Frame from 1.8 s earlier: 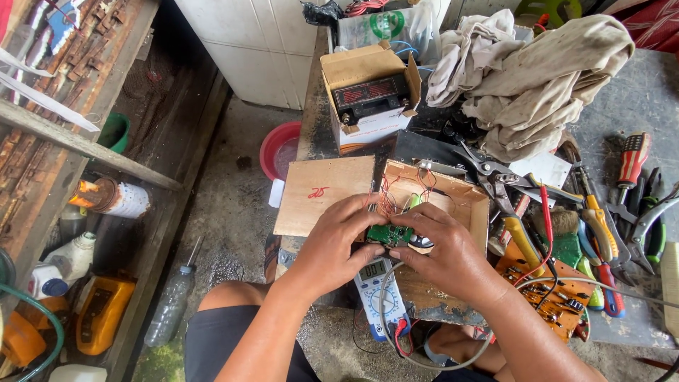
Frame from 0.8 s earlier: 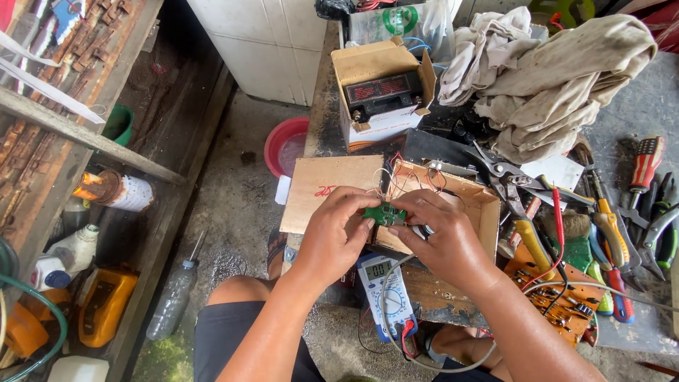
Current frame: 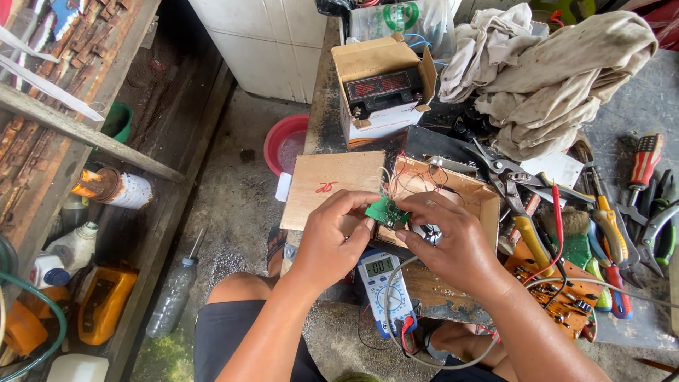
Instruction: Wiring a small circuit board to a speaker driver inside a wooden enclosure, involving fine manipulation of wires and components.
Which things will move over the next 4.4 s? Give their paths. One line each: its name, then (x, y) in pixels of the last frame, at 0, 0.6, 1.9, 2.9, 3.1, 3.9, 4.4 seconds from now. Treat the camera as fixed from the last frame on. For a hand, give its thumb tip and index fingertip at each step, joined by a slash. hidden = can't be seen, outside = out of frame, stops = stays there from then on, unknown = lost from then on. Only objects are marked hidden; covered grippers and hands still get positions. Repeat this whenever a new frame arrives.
small green circuit board: (388, 213) (399, 229) (410, 211) (409, 210) (408, 212) (451, 192) (442, 193)
bundle of thin red and black wires: (408, 184) (408, 204) (436, 183) (432, 186) (430, 187) (446, 174) (444, 173)
left hand: (368, 221)/(380, 197) (386, 237)/(395, 216) (410, 231)/(410, 196) (397, 217)/(391, 189) (395, 216)/(391, 189) (430, 253)/(440, 245) (446, 256)/(445, 256)
right hand: (396, 234)/(397, 202) (422, 244)/(408, 220) (417, 241)/(439, 191) (427, 219)/(422, 218) (429, 224)/(424, 225) (476, 204)/(473, 202) (468, 205)/(468, 204)

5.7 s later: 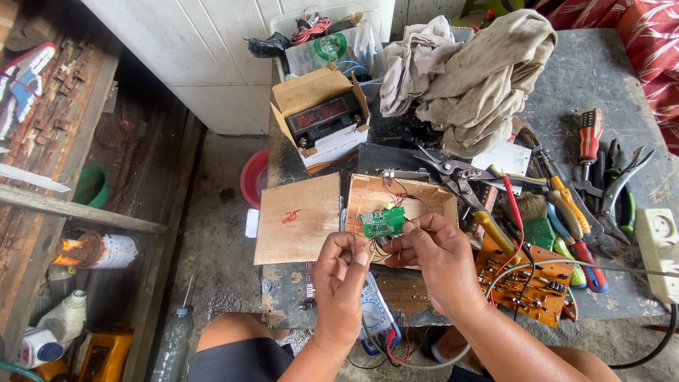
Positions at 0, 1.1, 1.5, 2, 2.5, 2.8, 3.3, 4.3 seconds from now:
small green circuit board: (383, 222) (380, 219) (364, 235) (355, 248) (353, 248) (353, 248) (356, 248) (357, 252)
bundle of thin red and black wires: (397, 197) (395, 197) (393, 213) (381, 223) (374, 225) stops
left hand: (367, 258)/(368, 246) (381, 260)/(385, 247) (362, 275)/(368, 266) (362, 296)/(352, 278) (357, 293)/(355, 293) stops
right hand: (409, 229)/(406, 231) (401, 239)/(399, 235) (383, 254)/(382, 249) (374, 266)/(371, 258) (373, 266)/(370, 266) (373, 265)/(370, 264) (375, 263)/(372, 260) (375, 269)/(372, 272)

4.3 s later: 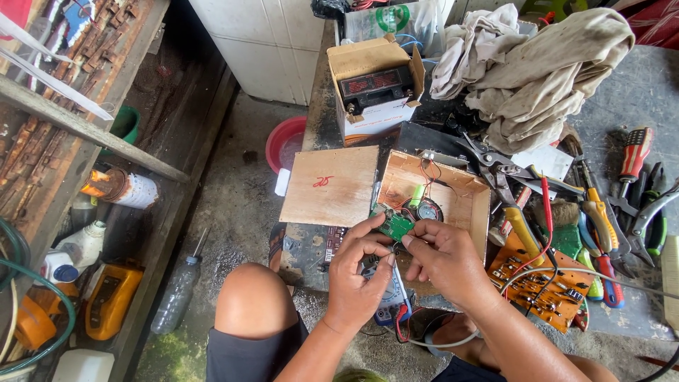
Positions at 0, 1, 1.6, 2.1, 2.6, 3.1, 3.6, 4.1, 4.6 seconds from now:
small green circuit board: (393, 224) (391, 225) (391, 225) (391, 228) (390, 235) (393, 238) (415, 220) (416, 230) (417, 228)
bundle of thin red and black wires: (414, 203) (407, 205) (408, 204) (410, 207) (406, 210) (410, 209) (426, 193) stops
left hand: (392, 264)/(386, 263) (390, 264)/(378, 265) (384, 256)/(384, 257) (380, 263)/(374, 264) (374, 274)/(372, 269) (375, 276)/(369, 270) (373, 247)/(368, 243) (405, 190)/(399, 187) (411, 215)/(419, 191)
right hand: (406, 244)/(402, 246) (407, 245)/(404, 248) (415, 243)/(405, 242) (410, 252)/(406, 239) (414, 251)/(408, 238) (409, 253)/(410, 240) (440, 231)/(434, 222) (435, 231)/(431, 237) (435, 229)/(429, 235)

